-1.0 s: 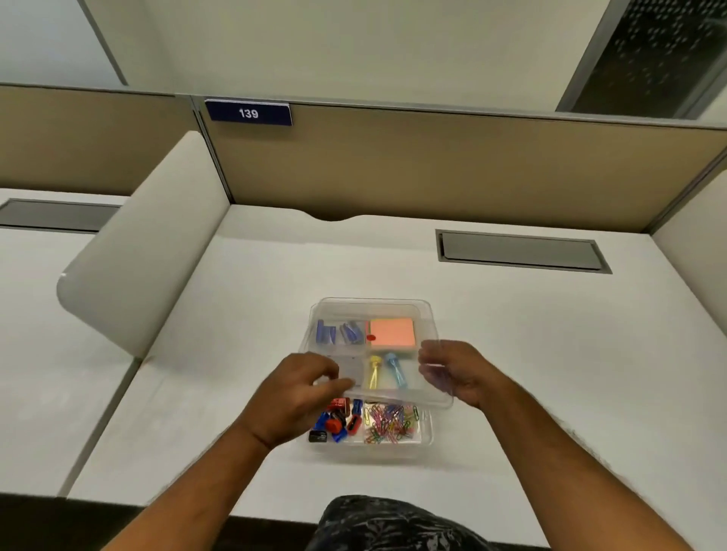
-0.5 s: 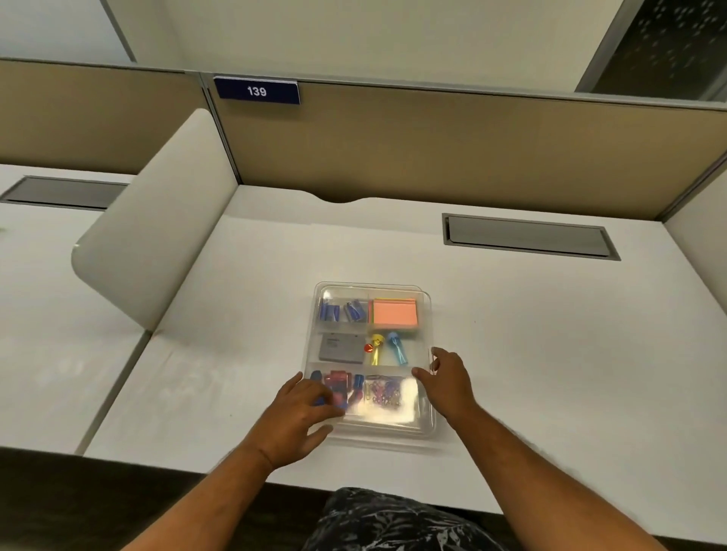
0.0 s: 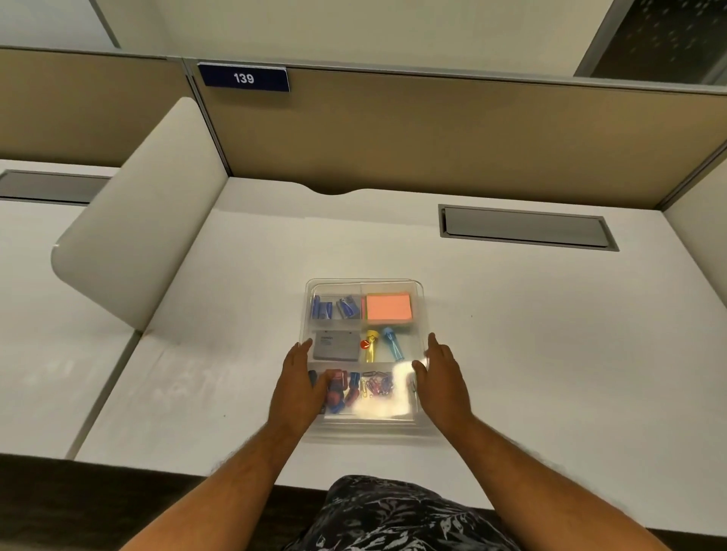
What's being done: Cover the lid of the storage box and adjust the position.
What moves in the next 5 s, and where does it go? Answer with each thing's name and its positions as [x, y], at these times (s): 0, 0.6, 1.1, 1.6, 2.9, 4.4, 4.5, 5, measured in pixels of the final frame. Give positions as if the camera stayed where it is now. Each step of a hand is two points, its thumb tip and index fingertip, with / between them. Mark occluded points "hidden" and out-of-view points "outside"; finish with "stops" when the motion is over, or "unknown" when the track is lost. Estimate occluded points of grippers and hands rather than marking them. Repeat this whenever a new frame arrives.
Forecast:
left hand: [330, 370]/[330, 349] [324, 365]/[298, 339] [323, 363]/[298, 332] [327, 361]/[299, 326] [347, 367]/[306, 333] [302, 331]/[305, 327] [303, 335]/[306, 332] [304, 352]/[301, 350]
right hand: [419, 361]/[432, 337] [422, 358]/[426, 336] [420, 362]/[425, 340] [431, 397]/[425, 337] [428, 407]/[425, 366] [425, 346]/[434, 318] [428, 346]/[433, 328] [432, 340]/[426, 326]

